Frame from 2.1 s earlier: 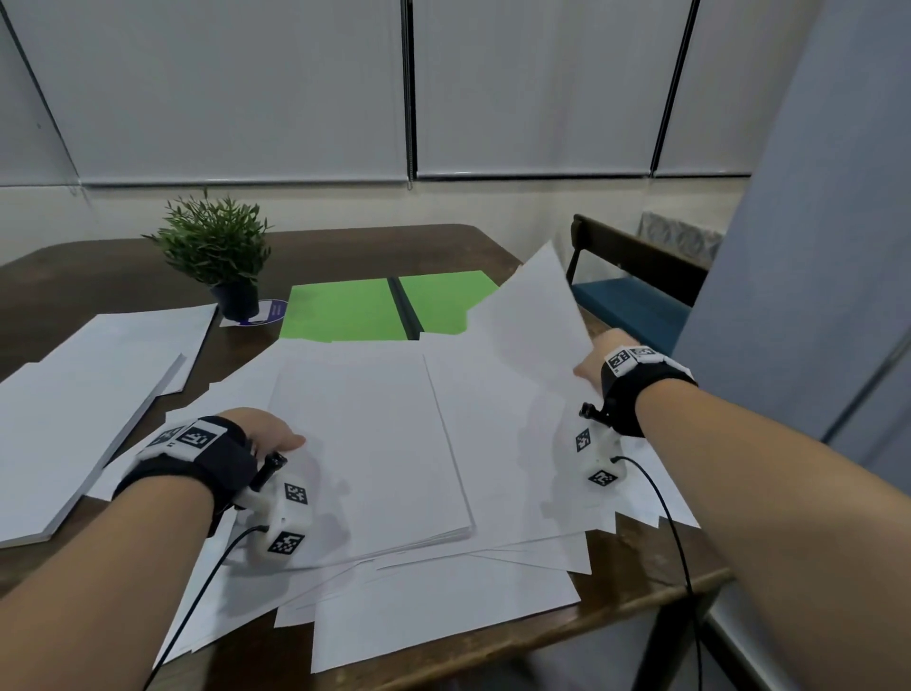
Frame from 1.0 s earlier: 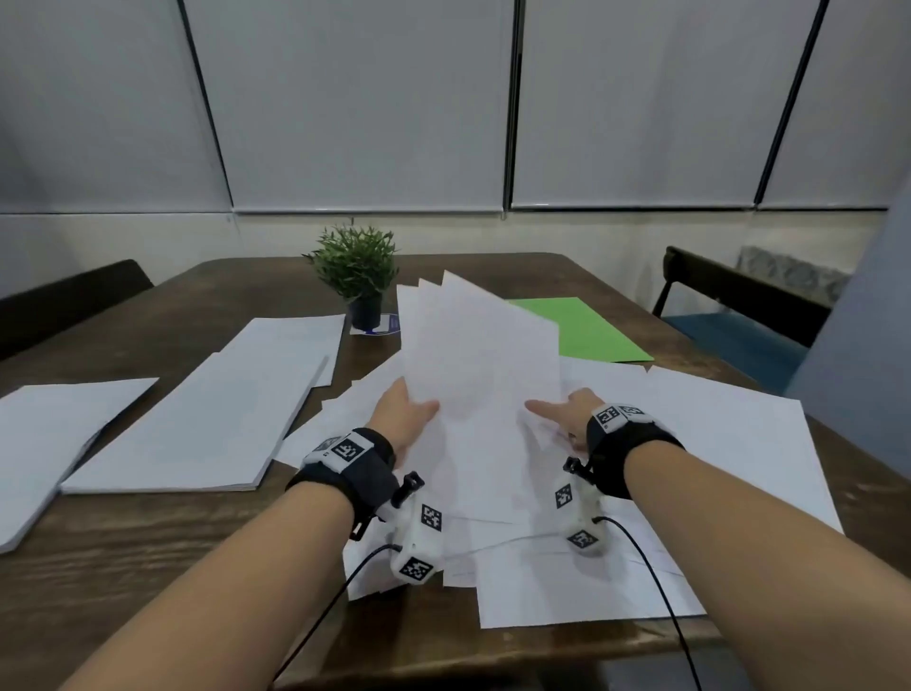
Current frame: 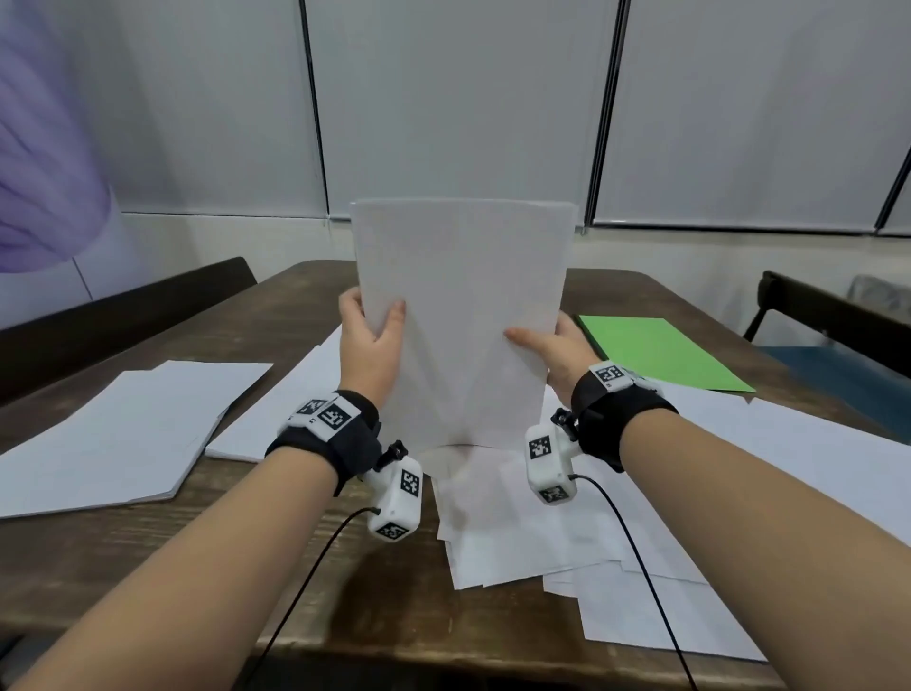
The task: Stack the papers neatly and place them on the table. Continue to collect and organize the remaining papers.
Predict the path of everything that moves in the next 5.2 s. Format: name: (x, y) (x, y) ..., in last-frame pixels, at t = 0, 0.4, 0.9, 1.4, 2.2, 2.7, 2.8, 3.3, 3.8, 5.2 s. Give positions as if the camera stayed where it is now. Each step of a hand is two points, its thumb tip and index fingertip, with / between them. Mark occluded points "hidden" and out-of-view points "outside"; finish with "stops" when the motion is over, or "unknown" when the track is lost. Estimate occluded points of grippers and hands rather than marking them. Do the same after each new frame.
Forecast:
stack of white paper: (458, 325) (420, 330) (326, 368) (339, 406) (333, 404) (334, 437) (336, 410) (314, 376) (439, 271) (500, 312)
thin stack of white paper: (121, 435) (121, 435) (127, 414) (154, 421) (160, 376) (254, 310) (277, 369) hidden hidden hidden
left hand: (400, 303)/(374, 291) (365, 331)/(345, 332) (157, 402)/(109, 398) (136, 422)/(111, 425) (114, 365)/(111, 355) (229, 319)/(210, 319) (250, 366)/(223, 372) (255, 336)/(226, 361) (390, 261)/(367, 247) (443, 329)/(441, 341)
right hand: (499, 336)/(513, 318) (461, 349)/(465, 339) (349, 375)/(362, 366) (357, 401)/(382, 398) (356, 406)/(376, 403) (386, 343)/(378, 383) (387, 352)/(368, 380) (355, 367)/(363, 345) (481, 297)/(481, 270) (541, 368)/(547, 349)

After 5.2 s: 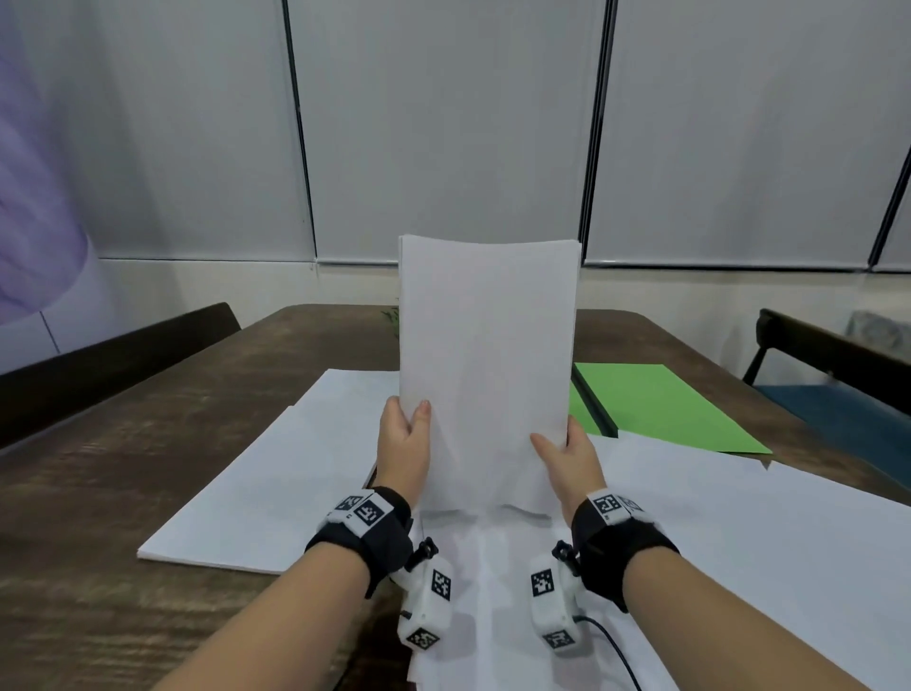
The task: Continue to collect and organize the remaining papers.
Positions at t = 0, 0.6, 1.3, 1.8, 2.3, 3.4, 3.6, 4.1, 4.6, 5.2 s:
stack of white paper: (487, 373) (421, 394) (237, 377) (211, 415) stops
left hand: (421, 400)/(418, 415) (366, 439)/(356, 424) (162, 423)/(152, 427) (167, 451)/(114, 463) (349, 421)/(320, 420) (520, 564)/(438, 517) (524, 570)/(449, 524) (461, 525)/(437, 516) (468, 539)/(421, 516) (444, 507)/(410, 494)
right hand: (533, 439)/(539, 418) (477, 445)/(477, 427) (263, 406)/(268, 402) (225, 402)/(242, 416) (482, 436)/(511, 454) (589, 594)/(626, 572) (587, 592)/(622, 573) (646, 553)/(679, 549) (640, 558)/(671, 548) (641, 553)/(668, 551)

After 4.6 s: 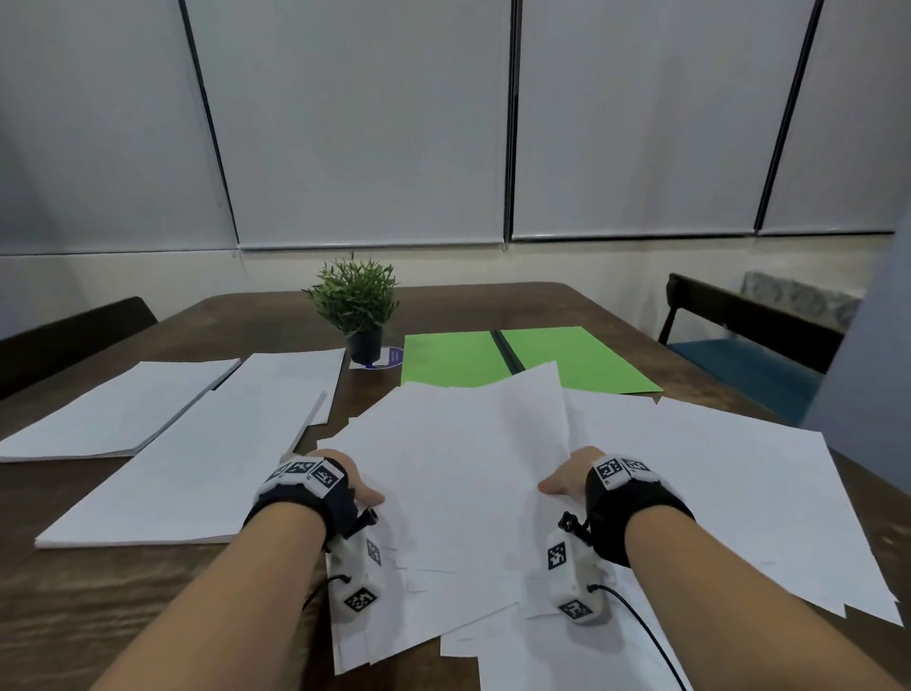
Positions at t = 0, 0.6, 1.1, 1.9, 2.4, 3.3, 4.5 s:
bundle of white sheets: (470, 477) (453, 478) (454, 474) (450, 458) (448, 460) (420, 424) (444, 357)
left hand: (387, 488)/(344, 476) (365, 464)/(334, 458) (280, 376)/(280, 364) (377, 437)/(335, 431) (368, 449)/(329, 446) (311, 351)/(300, 354) (380, 358)/(378, 341)
right hand: (542, 485)/(572, 475) (542, 480)/(567, 477) (534, 485)/(564, 480) (537, 481)/(561, 478) (538, 476)/(556, 471) (550, 470)/(560, 491) (521, 407)/(509, 379)

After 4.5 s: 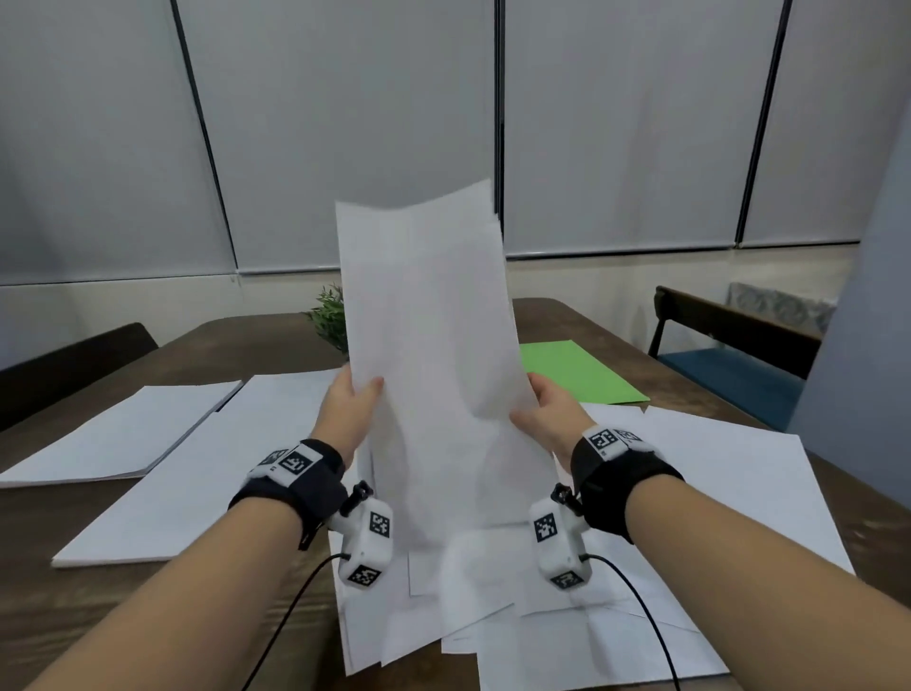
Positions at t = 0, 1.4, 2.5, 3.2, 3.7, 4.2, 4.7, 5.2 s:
bundle of white sheets: (438, 373) (452, 463) (465, 502) (467, 503) (453, 501) (459, 496) (456, 499) (469, 474)
left hand: (379, 376)/(377, 360) (399, 471)/(399, 467) (403, 494)/(374, 493) (380, 449)/(367, 479) (432, 484)/(391, 501) (401, 486)/(374, 495) (397, 477)/(376, 485) (391, 419)/(382, 463)
right hand: (511, 418)/(499, 392) (513, 438)/(542, 428) (677, 451)/(681, 451) (620, 260)/(628, 265) (517, 459)/(537, 478) (590, 490)/(629, 483) (627, 353)/(633, 352) (530, 448)/(543, 445)

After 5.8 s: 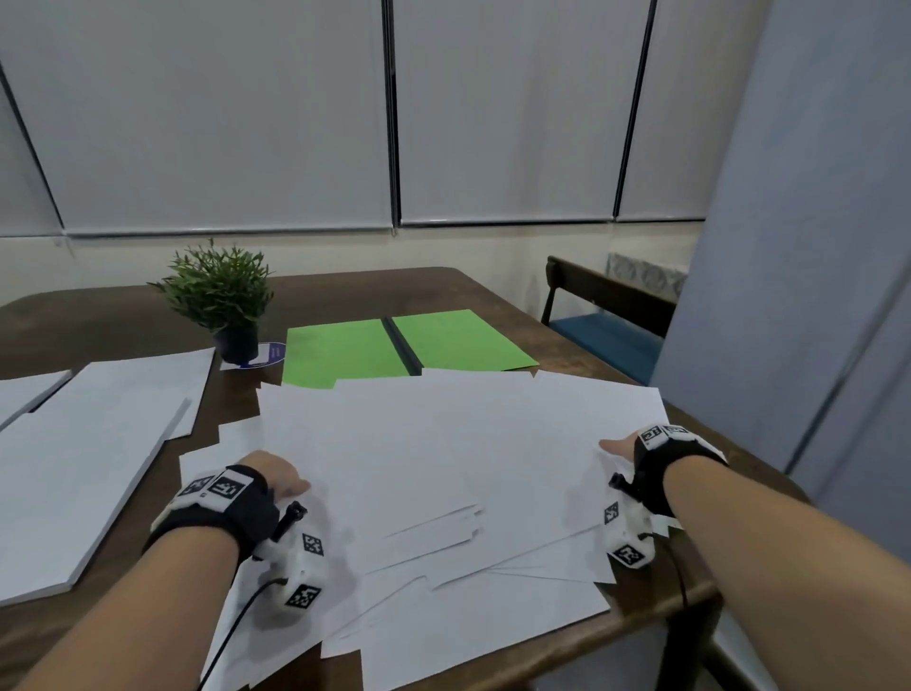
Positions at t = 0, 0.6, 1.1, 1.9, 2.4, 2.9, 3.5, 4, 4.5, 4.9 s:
bundle of white sheets: (370, 473) (366, 474) (369, 476) (351, 462) (310, 365) (241, 291) (246, 347) (252, 348) (268, 360) (197, 382)
left hand: (304, 450)/(290, 460) (306, 448)/(286, 465) (285, 445)/(266, 465) (306, 475)/(279, 483) (239, 400)/(230, 366) (150, 296)/(110, 287) (174, 299)/(50, 249) (160, 355)/(130, 349) (203, 418)/(180, 425) (91, 442)/(93, 422)
right hand: (592, 455)/(617, 427) (635, 424)/(643, 418) (512, 248)/(516, 250) (398, 448)/(432, 434) (372, 373)/(382, 372) (308, 327)/(338, 295) (285, 316)/(325, 282) (314, 358)/(334, 334) (343, 404)/(350, 395) (273, 409)/(287, 395)

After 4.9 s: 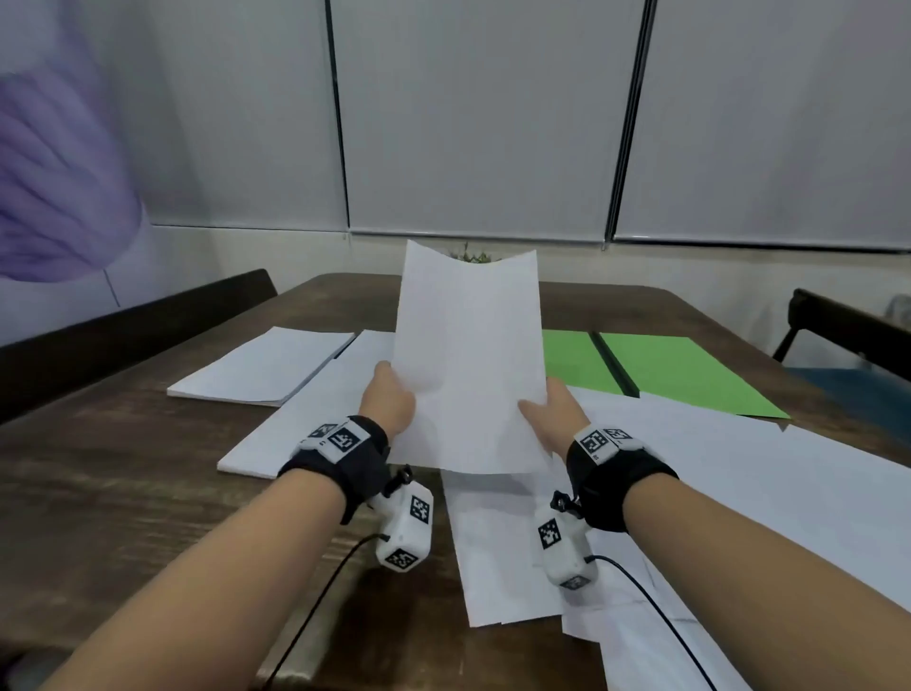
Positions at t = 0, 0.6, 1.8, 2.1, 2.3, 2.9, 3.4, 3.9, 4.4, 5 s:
bundle of white sheets: (468, 362) (240, 420) (247, 448) stops
loose bunch of white sheets: hidden (539, 489) (539, 489) (542, 509) (549, 508) (544, 512) (553, 506) (552, 485) (522, 424) (479, 283)
left hand: (398, 391)/(398, 377) (172, 435)/(179, 419) (547, 477)/(492, 467) (545, 473)/(492, 463) (522, 451)/(467, 458) (498, 480)/(477, 478) (520, 456)/(474, 459) (511, 448)/(484, 453) (450, 376)/(448, 389) (406, 266)/(398, 278)
right hand: (523, 399)/(531, 389) (293, 457)/(299, 469) (604, 502)/(640, 496) (562, 473)/(591, 476) (606, 476)/(633, 472) (609, 490)/(639, 486) (618, 487)/(643, 488) (632, 489)/(657, 485) (626, 490)/(654, 489) (621, 491)/(649, 493)

